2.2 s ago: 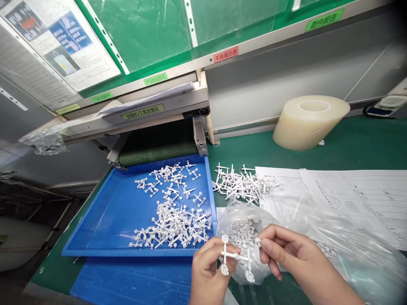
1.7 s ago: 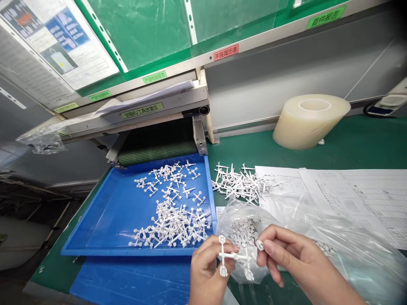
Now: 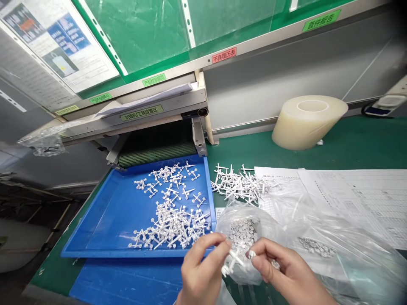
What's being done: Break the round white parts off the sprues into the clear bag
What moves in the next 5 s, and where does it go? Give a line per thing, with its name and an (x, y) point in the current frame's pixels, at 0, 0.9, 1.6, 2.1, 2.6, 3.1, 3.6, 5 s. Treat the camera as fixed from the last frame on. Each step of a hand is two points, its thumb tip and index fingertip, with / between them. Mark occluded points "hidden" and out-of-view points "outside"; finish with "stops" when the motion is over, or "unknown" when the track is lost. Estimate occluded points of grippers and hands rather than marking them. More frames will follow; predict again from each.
white plastic sprue: (234, 256) (242, 260) (249, 268) (242, 253) (242, 249) (234, 179) hidden hidden
left hand: (222, 252)/(234, 246) (244, 258)/(251, 266) (248, 271)/(254, 277) (243, 259)/(244, 263) (233, 246)/(244, 241) (234, 186)/(238, 184) (171, 203)/(176, 200) (184, 217)/(187, 220)
right hand: (247, 255)/(254, 271) (298, 250)/(294, 254) (254, 256)/(262, 268) (249, 262)/(255, 275) (249, 260)/(258, 272) (243, 244)/(250, 259) (239, 234)/(241, 239) (234, 246)/(232, 258)

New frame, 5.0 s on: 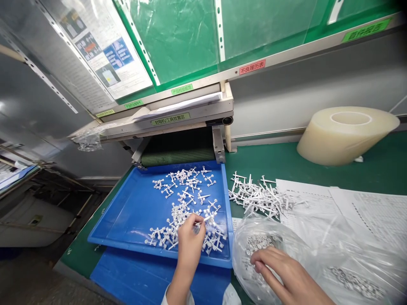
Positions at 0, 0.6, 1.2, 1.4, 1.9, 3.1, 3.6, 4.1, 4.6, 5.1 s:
white plastic sprue: (207, 219) (209, 220) (224, 252) (241, 263) (245, 265) (245, 257) (247, 250) (252, 266) (236, 253) (258, 267)
left hand: (202, 222)/(205, 225) (199, 225)/(203, 225) (230, 253)/(234, 253) (247, 264)/(252, 262) (248, 262)/(255, 259) (244, 256)/(252, 256) (249, 255)/(253, 263) (237, 259)/(252, 254) (230, 253)/(239, 253) (259, 269)/(260, 265)
right hand: (256, 261)/(252, 273) (257, 261)/(254, 274) (258, 253)/(254, 270) (263, 247)/(258, 265) (264, 251)/(262, 272) (268, 261)/(263, 268) (254, 265)/(259, 285) (256, 264)/(262, 284) (278, 265)/(272, 278) (362, 281)/(355, 288)

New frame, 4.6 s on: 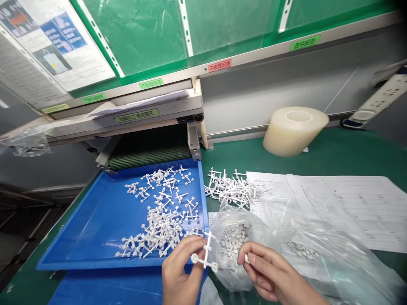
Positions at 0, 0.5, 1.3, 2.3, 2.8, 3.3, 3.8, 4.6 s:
white plastic sprue: (207, 249) (228, 258) (243, 280) (235, 261) (213, 205) hidden hidden hidden
left hand: (202, 250)/(210, 248) (229, 259)/(230, 255) (228, 277)/(244, 282) (223, 261)/(235, 261) (207, 206)/(215, 211) (206, 195)/(208, 185) (157, 228)/(163, 228) (155, 228)/(162, 228)
right hand: (243, 253)/(239, 265) (307, 250)/(304, 256) (249, 265)/(254, 275) (240, 265)/(245, 283) (245, 259)/(244, 268) unknown

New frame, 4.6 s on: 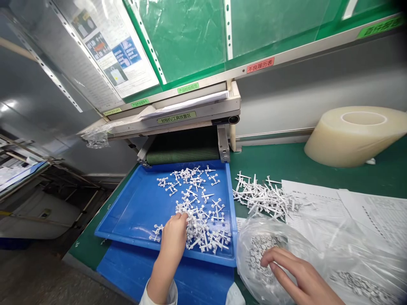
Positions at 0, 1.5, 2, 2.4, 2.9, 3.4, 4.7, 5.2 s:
white plastic sprue: (188, 219) (261, 286) (256, 279) (257, 280) (256, 273) (253, 266) (238, 259) (237, 254)
left hand: (184, 221)/(190, 223) (265, 284)/(269, 281) (264, 281)/(279, 292) (261, 278)/(276, 293) (257, 271)/(269, 287) (252, 262)/(261, 283) (228, 253)/(241, 249) (231, 253)/(241, 255)
right hand: (269, 263)/(263, 273) (261, 252)/(266, 266) (267, 250)/(273, 280) (269, 256)/(275, 281) (267, 261)/(277, 281) (274, 255)/(284, 277) (267, 280)/(269, 290) unknown

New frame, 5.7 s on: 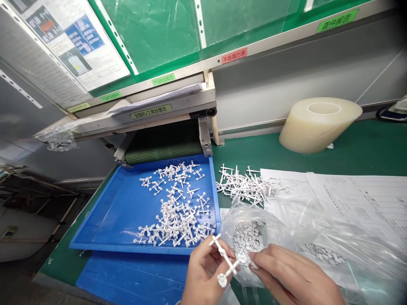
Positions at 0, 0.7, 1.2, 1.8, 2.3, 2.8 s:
white plastic sprue: (224, 253) (240, 252) (245, 264) (250, 269) (242, 254) (242, 258)
left hand: (236, 256)/(232, 261) (250, 253)/(254, 258) (252, 262)/(260, 264) (247, 264)/(262, 274) (241, 254)/(253, 256) (225, 249)/(241, 241)
right hand: (257, 267)/(248, 267) (309, 253)/(311, 261) (293, 268)/(288, 275) (259, 258)/(265, 272) (256, 269)/(259, 282) (248, 260)/(259, 277)

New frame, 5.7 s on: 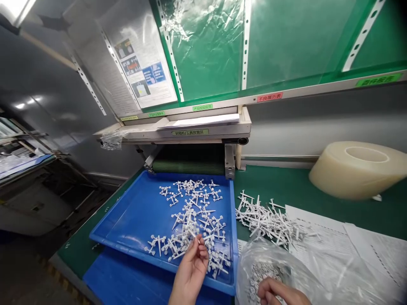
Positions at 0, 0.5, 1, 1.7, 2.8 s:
white plastic sprue: hidden (185, 237) (218, 260) (257, 298) (256, 292)
left hand: (199, 242)/(201, 237) (189, 238)/(194, 240) (220, 260)/(224, 266) (265, 302)/(268, 299) (262, 296)/(266, 299)

